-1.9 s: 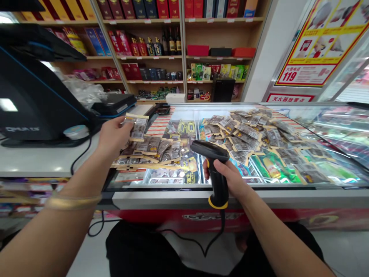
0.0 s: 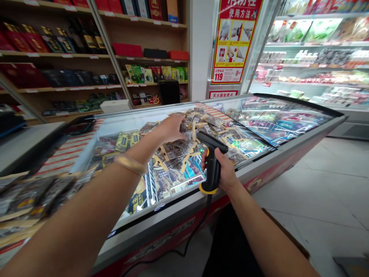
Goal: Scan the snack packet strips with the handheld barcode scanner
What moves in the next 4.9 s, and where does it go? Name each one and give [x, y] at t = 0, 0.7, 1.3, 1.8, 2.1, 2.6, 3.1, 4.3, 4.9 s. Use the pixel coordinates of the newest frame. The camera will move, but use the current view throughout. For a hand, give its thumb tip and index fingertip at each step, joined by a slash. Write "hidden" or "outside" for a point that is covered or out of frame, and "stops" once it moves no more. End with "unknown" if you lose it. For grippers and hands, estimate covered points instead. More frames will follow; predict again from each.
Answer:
black and yellow barcode scanner: [212, 160] [205, 175] [204, 178] [200, 179] [155, 198] [122, 213] [182, 178] [214, 171] [212, 174]
brown snack packet strip: [188, 128] [160, 151] [160, 151] [147, 152] [64, 168] [37, 196] hidden hidden hidden
left hand: [185, 139]/[184, 125] [161, 142]/[161, 141] [160, 143]/[161, 141] [145, 143]/[145, 143] [54, 157]/[58, 150] [43, 180]/[36, 167] [120, 154]/[122, 142] unknown
right hand: [217, 148]/[206, 157] [204, 164]/[198, 175] [198, 169]/[195, 177] [198, 171]/[192, 177] [150, 188]/[147, 197] [106, 204]/[113, 212] [180, 167]/[172, 177] [215, 159]/[208, 170] [209, 163]/[205, 172]

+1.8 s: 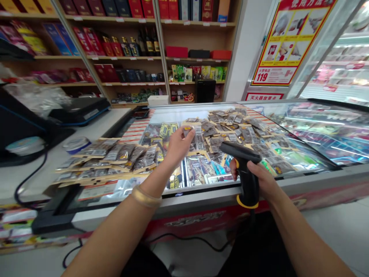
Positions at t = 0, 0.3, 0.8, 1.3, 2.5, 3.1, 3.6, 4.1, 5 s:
black and yellow barcode scanner: [246, 171] [208, 174] [181, 178] [229, 165] [261, 167] [257, 171] [238, 167] [189, 171] [265, 160]
brown snack packet strip: [195, 138] [142, 138] [124, 153] hidden hidden hidden hidden hidden hidden
brown snack packet strip: hidden hidden hidden hidden hidden [214, 137] [180, 128] hidden hidden
left hand: [196, 130]/[193, 131] [140, 129]/[139, 124] [129, 143]/[125, 134] [178, 135]/[178, 127] unknown
right hand: [247, 162]/[236, 168] [207, 165]/[198, 173] [175, 167]/[172, 177] [231, 155]/[218, 163] [265, 156]/[251, 166] [257, 159]/[247, 167] [240, 155]/[228, 166] [186, 158]/[180, 170] [270, 147]/[252, 156]

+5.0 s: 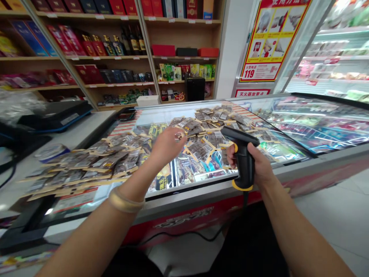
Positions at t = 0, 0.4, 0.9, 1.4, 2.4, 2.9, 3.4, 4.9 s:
black and yellow barcode scanner: [243, 156] [247, 157] [241, 167] [240, 168] [178, 173] [211, 162] [246, 156] [239, 159]
brown snack packet strip: [197, 145] [202, 144] [196, 137] [196, 139] [80, 159] hidden hidden hidden
brown snack packet strip: hidden hidden hidden hidden hidden [199, 154] [199, 154] [198, 137]
left hand: [185, 138]/[183, 135] [207, 151]/[197, 146] [196, 135]/[194, 131] [197, 136]/[195, 134] [74, 158]/[73, 157] [144, 138]/[146, 131] [205, 161]/[202, 145] [200, 144]/[198, 134]
right hand: [247, 143]/[233, 153] [251, 145]/[238, 155] [239, 158]/[232, 166] [238, 159]/[229, 165] [172, 163]/[170, 174] [210, 151]/[202, 162] [250, 143]/[237, 154] [244, 149]/[231, 158]

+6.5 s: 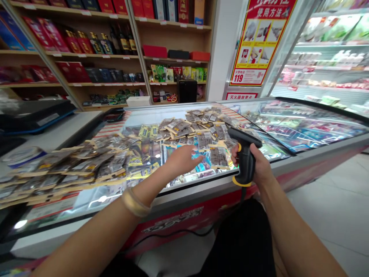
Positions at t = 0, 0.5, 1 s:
brown snack packet strip: [219, 156] [220, 156] [200, 140]
left hand: [203, 157]/[197, 154] [221, 161]/[209, 160] [197, 147]/[192, 144]

